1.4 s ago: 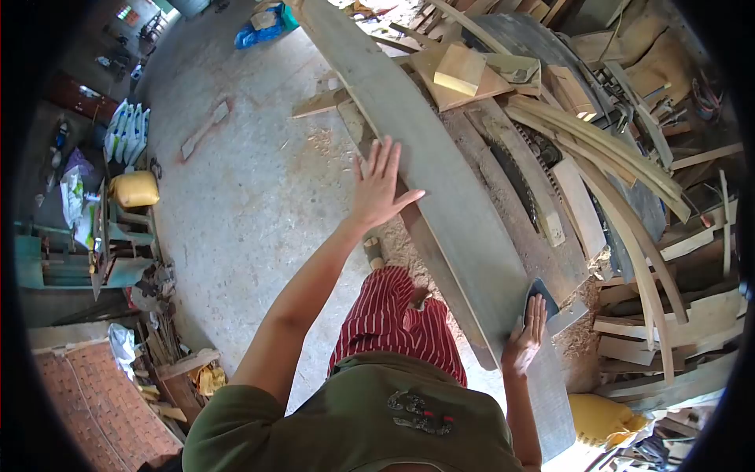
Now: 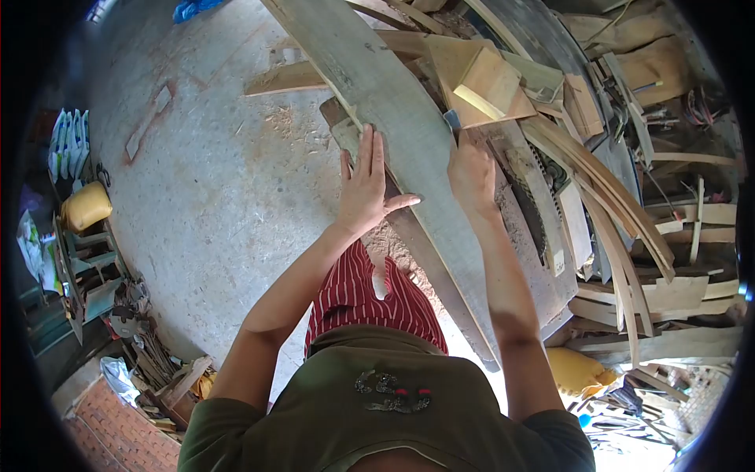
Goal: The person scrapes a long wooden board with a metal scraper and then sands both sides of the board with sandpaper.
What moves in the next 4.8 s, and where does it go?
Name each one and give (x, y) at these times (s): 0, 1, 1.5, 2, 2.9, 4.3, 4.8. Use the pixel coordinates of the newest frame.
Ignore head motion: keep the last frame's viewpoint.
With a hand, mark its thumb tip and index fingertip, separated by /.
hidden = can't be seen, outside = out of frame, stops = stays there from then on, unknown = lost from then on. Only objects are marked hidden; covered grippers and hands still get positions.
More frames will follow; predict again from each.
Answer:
dark blue sandpaper: (452, 122) (347, 78) (388, 131) (472, 250) (495, 302) (535, 301) (482, 186)
long grey wooden board: (422, 168) (422, 168) (422, 168) (422, 168) (422, 168) (422, 168) (390, 112)
left hand: (419, 203)/(375, 133) (351, 175)/(325, 142) (335, 165)/(316, 131) (414, 166)/(419, 126) (494, 253)/(514, 234) (446, 217)/(457, 183) (314, 63)/(309, 59)
right hand: (462, 155)/(461, 143) (349, 114)/(336, 81) (381, 165)/(374, 123) (451, 263)/(464, 228) (481, 318)/(501, 299) (514, 308)/(531, 292) (457, 203)/(474, 177)

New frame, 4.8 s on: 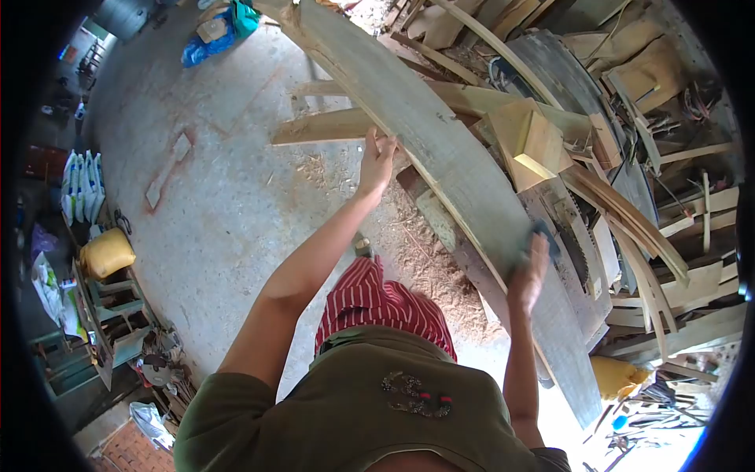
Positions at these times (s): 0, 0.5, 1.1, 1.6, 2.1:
dark blue sandpaper: (543, 241) (468, 117) (450, 105) (429, 85) (399, 105)
long grey wooden board: (466, 183) (438, 152) (435, 161) (428, 153) (425, 134)
left hand: (392, 134)/(377, 125) (395, 128)/(383, 121) (394, 127)/(383, 122) (393, 129)/(382, 124) (348, 96)/(368, 105)
right hand: (523, 257)/(535, 234) (451, 138)/(454, 114) (457, 130)/(454, 112) (431, 124)/(419, 93) (398, 136)/(383, 102)

